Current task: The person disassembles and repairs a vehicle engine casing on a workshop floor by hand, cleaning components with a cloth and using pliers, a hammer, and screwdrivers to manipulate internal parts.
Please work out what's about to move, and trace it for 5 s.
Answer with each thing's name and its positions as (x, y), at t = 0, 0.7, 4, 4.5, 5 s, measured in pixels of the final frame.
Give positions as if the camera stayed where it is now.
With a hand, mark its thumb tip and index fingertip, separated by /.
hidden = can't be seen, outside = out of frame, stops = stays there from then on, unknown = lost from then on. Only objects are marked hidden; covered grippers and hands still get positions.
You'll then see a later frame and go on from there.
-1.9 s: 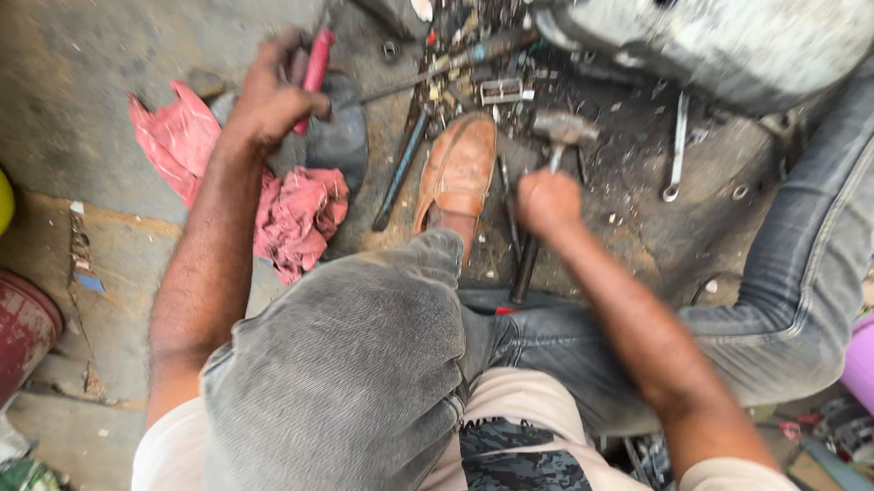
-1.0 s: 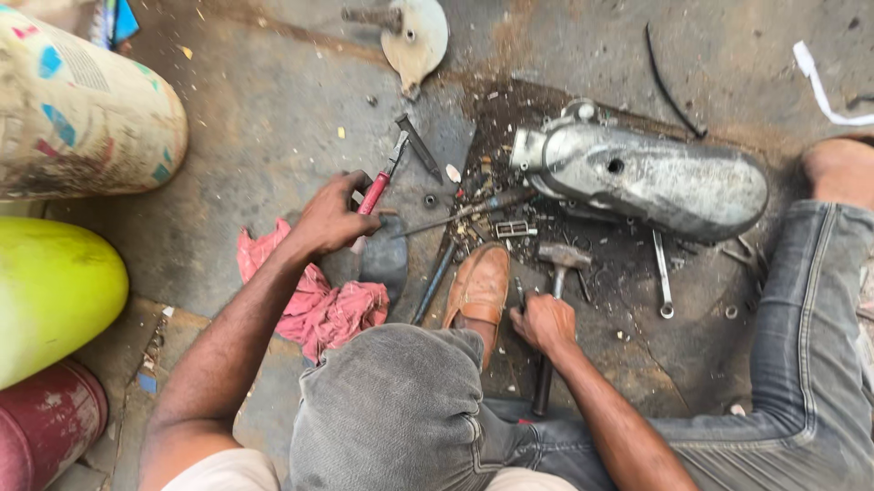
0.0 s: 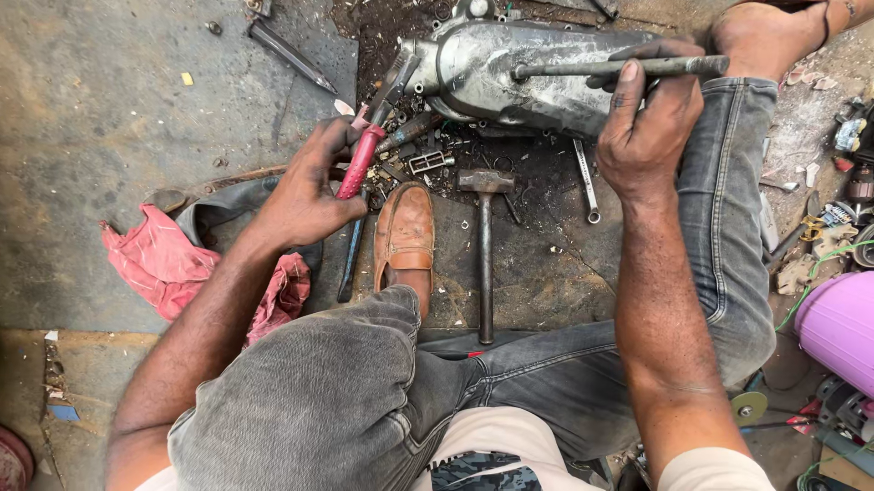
red-handled pliers: (374, 123) (376, 125) (497, 87) (489, 85) (494, 71)
steel-handled hammer: (486, 235) (486, 235) (486, 235) (486, 231) (537, 251)
long metal rod: (617, 68) (572, 52) hidden (541, 91) (562, 85)
left hand: (360, 204)/(361, 137) (362, 208)/(365, 122) (434, 101)/(448, 48) (429, 122)/(447, 45) (438, 120)/(448, 38)
right hand: (632, 64)/(637, 56) (577, 53)/(590, 53) unknown

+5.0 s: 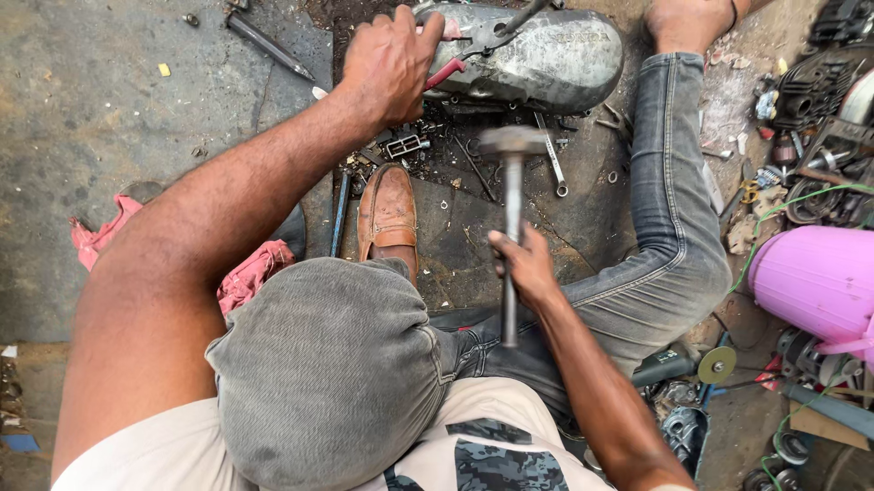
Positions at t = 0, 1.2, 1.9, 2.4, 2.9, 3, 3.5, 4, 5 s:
red-handled pliers: (459, 52) (457, 41) (459, 43) (430, 40) (277, 143) (267, 165) (258, 183) (240, 190) (293, 186)
steel-handled hammer: (512, 211) (789, 108) outside (584, 200) (507, 219) (503, 218) (501, 218) (493, 225) (493, 224)
long metal rod: (523, 16) outside outside (477, 3) (223, 83) (217, 113) (240, 126) (243, 134) (243, 134)
left hand: (410, 102)/(416, 21) (407, 89)/(408, 11) (409, 87)/(412, 8) (389, 88)/(384, 10) (293, 200)/(267, 158) (286, 222)/(251, 185) (270, 219)/(264, 205) (234, 232)/(249, 212) (293, 239)/(294, 195)
right hand: (490, 232)/(497, 227) (806, 125)/(746, 149) outside/(866, 121) (593, 219)/(585, 240) (488, 250)/(500, 255) (485, 252)/(497, 256) (482, 259)/(493, 262) (484, 258)/(495, 263) (484, 252)/(497, 251)

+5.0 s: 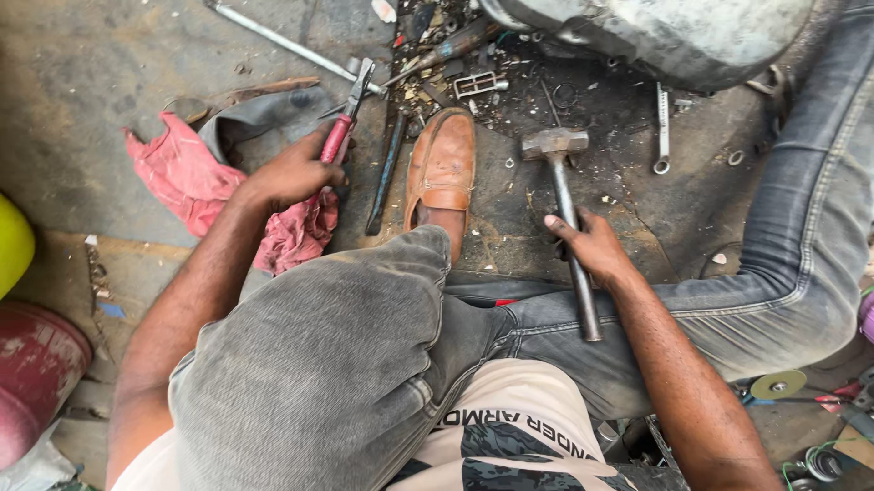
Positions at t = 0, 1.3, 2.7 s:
red-handled pliers: (345, 117) (341, 152) (401, 94)
steel-handled hammer: (565, 211) (598, 207) (598, 207)
long metal rod: (294, 48) (294, 48) outside
small metal socket: (354, 65) (354, 65) outside
left hand: (341, 180)/(347, 126) (352, 205)/(343, 157) (383, 175)/(386, 84)
right hand: (548, 221)/(563, 217) (402, 118)/(391, 80) outside

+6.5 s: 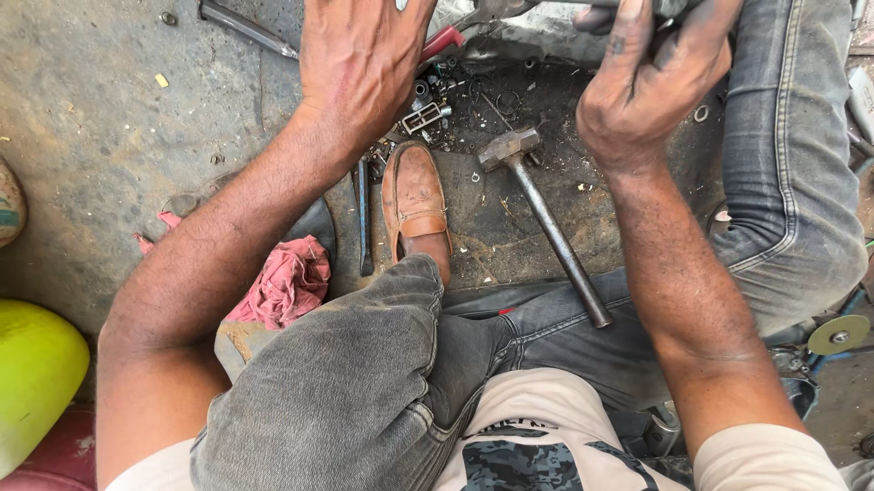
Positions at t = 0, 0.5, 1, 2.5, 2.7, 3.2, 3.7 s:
red-handled pliers: (462, 25) hidden hidden outside outside outside outside
steel-handled hammer: (541, 211) (541, 211) (541, 211) (546, 204) (562, 222) (761, 225) (716, 214)
long metal rod: (587, 3) (574, 7) outside outside outside outside outside
small metal socket: (669, 5) (653, 19) outside outside outside outside outside
right hand: outside (618, 13)/outside outside (515, 186)/(525, 185) (535, 203)/(544, 206) (690, 200)/(680, 190) (653, 179)/(675, 160)

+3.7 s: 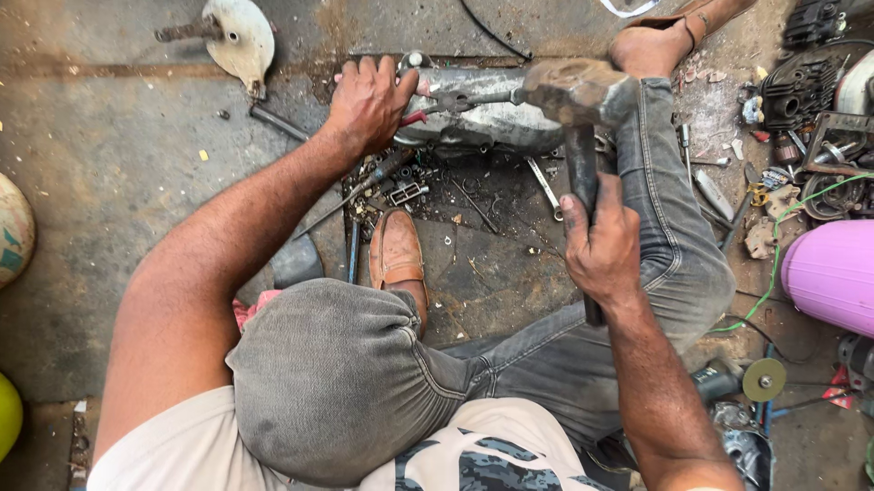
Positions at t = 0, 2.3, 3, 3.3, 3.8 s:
red-handled pliers: (434, 104) hidden (285, 98) (317, 143) (355, 137)
steel-handled hammer: (583, 164) (658, 428) (619, 377) (632, 367) (631, 368)
left hand: (407, 106)/(396, 77) (271, 62)/(283, 61) (299, 97)/(227, 91) (326, 144)/(270, 100) (365, 132)/(297, 88)
right hand: (565, 195)/(577, 185) (628, 424)/(618, 403) (592, 373)/(582, 357) (604, 365)/(593, 350) (600, 361)/(594, 351)

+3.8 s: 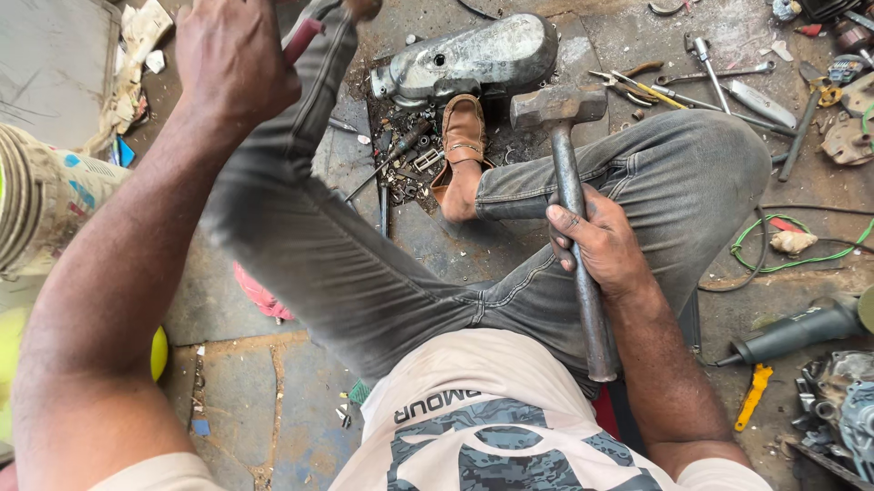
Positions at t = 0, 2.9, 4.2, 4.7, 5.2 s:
red-handled pliers: (303, 35) hidden (257, 76) (293, 80) (354, 91)
steel-handled hammer: (572, 202) (549, 207) (537, 246) stops
left hand: (307, 29)/(256, 1) (407, 66)/(407, 71) (249, 70)/(222, 79) (299, 92)/(263, 65) (357, 127)/(335, 102)
right hand: (550, 209)/(552, 210) (532, 218)/(533, 216) (517, 247)/(521, 246) stops

